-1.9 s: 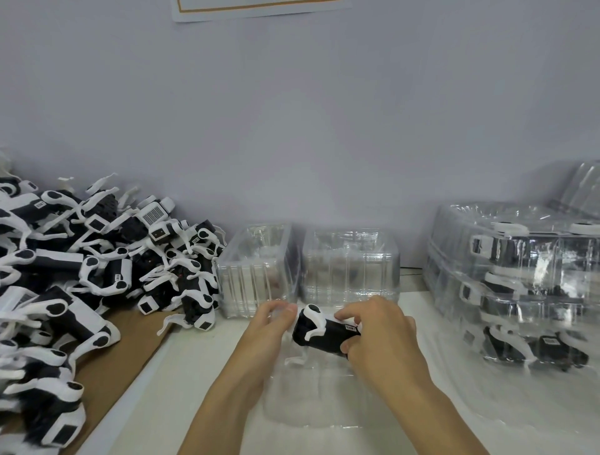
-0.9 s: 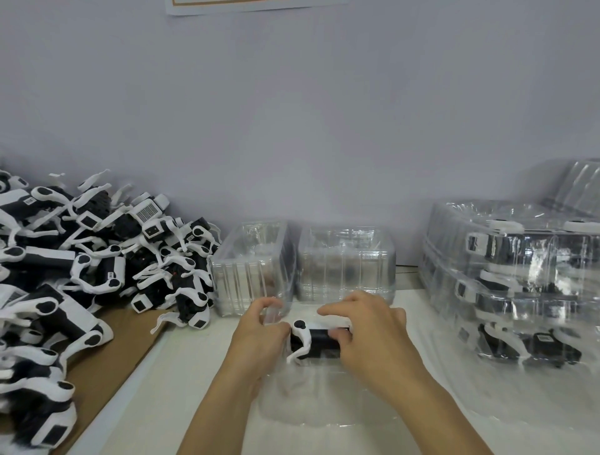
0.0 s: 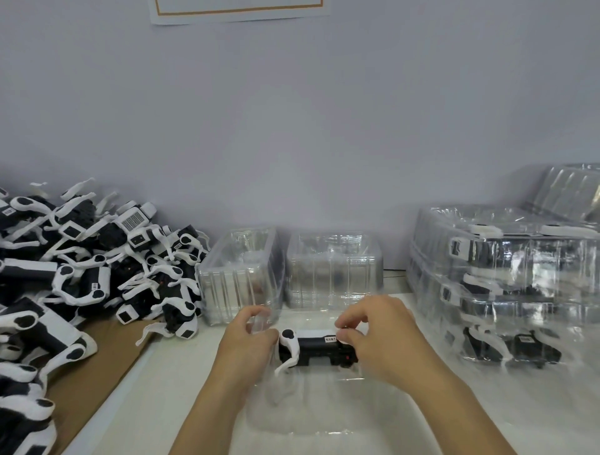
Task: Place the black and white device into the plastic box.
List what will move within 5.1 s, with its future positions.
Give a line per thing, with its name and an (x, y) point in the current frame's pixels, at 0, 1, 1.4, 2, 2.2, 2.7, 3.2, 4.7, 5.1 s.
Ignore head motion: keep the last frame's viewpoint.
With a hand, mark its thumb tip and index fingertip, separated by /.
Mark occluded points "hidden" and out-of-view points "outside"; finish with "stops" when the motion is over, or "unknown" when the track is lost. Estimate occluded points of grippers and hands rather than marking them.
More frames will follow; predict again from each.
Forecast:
black and white robot dog device: (317, 348) (309, 346) (305, 350) (309, 348) (310, 349) (309, 348) (321, 348) (265, 250) (268, 252)
clear plastic tray: (314, 373) (312, 373) (310, 375) (311, 374) (312, 375) (311, 374) (320, 371) (254, 253) (258, 253)
left hand: (272, 330)/(275, 307) (266, 305)/(274, 303) (265, 305)/(273, 303) (267, 305)/(272, 302) (266, 305)/(271, 300) (281, 307)/(274, 302) (352, 379)/(334, 323) (209, 250)/(264, 259) (208, 250)/(263, 258)
right hand: (336, 328)/(332, 329) (304, 326)/(298, 334) (299, 337)/(278, 344) (353, 344)/(295, 346) (360, 344)/(306, 347) (345, 346)/(288, 360) (366, 313)/(330, 319) (292, 297)/(289, 270) (294, 297)/(293, 272)

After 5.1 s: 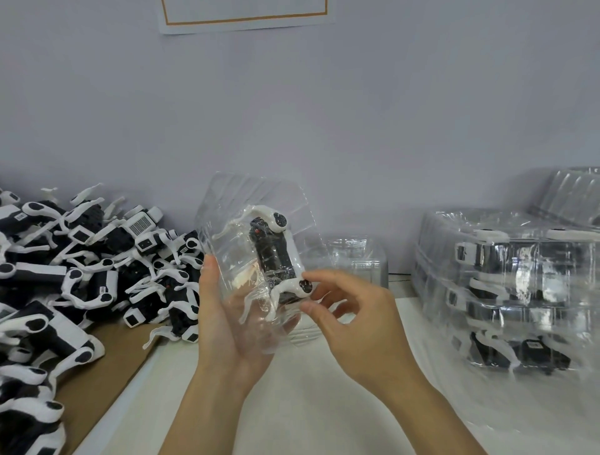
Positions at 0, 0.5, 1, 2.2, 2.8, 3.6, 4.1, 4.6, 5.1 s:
black and white robot dog device: (275, 256) (285, 260) (321, 281) (320, 276) (327, 300) (323, 312) (336, 338) (376, 348) (414, 347)
clear plastic tray: (264, 258) (275, 266) (314, 287) (331, 279) (329, 318) (323, 335) (335, 364) (375, 374) (415, 371)
stack of clear trays packed with robot dogs: (521, 306) (521, 306) (521, 306) (521, 306) (521, 306) (521, 306) (521, 306) (538, 313) (556, 314)
left hand: (216, 255)/(269, 263) (233, 254)/(282, 263) (285, 263)/(306, 259) (321, 275)/(315, 257) (362, 355)/(333, 286) (291, 299)/(288, 322) (292, 301)/(292, 318) (316, 322)/(314, 298) (355, 323)/(347, 298)
right hand: (301, 302)/(299, 276) (320, 299)/(306, 286) (344, 260)/(349, 244) (383, 255)/(365, 247) (353, 270)/(371, 273) (357, 286)/(364, 303) (382, 243)/(371, 223) (494, 265)/(481, 258) (464, 225)/(443, 208)

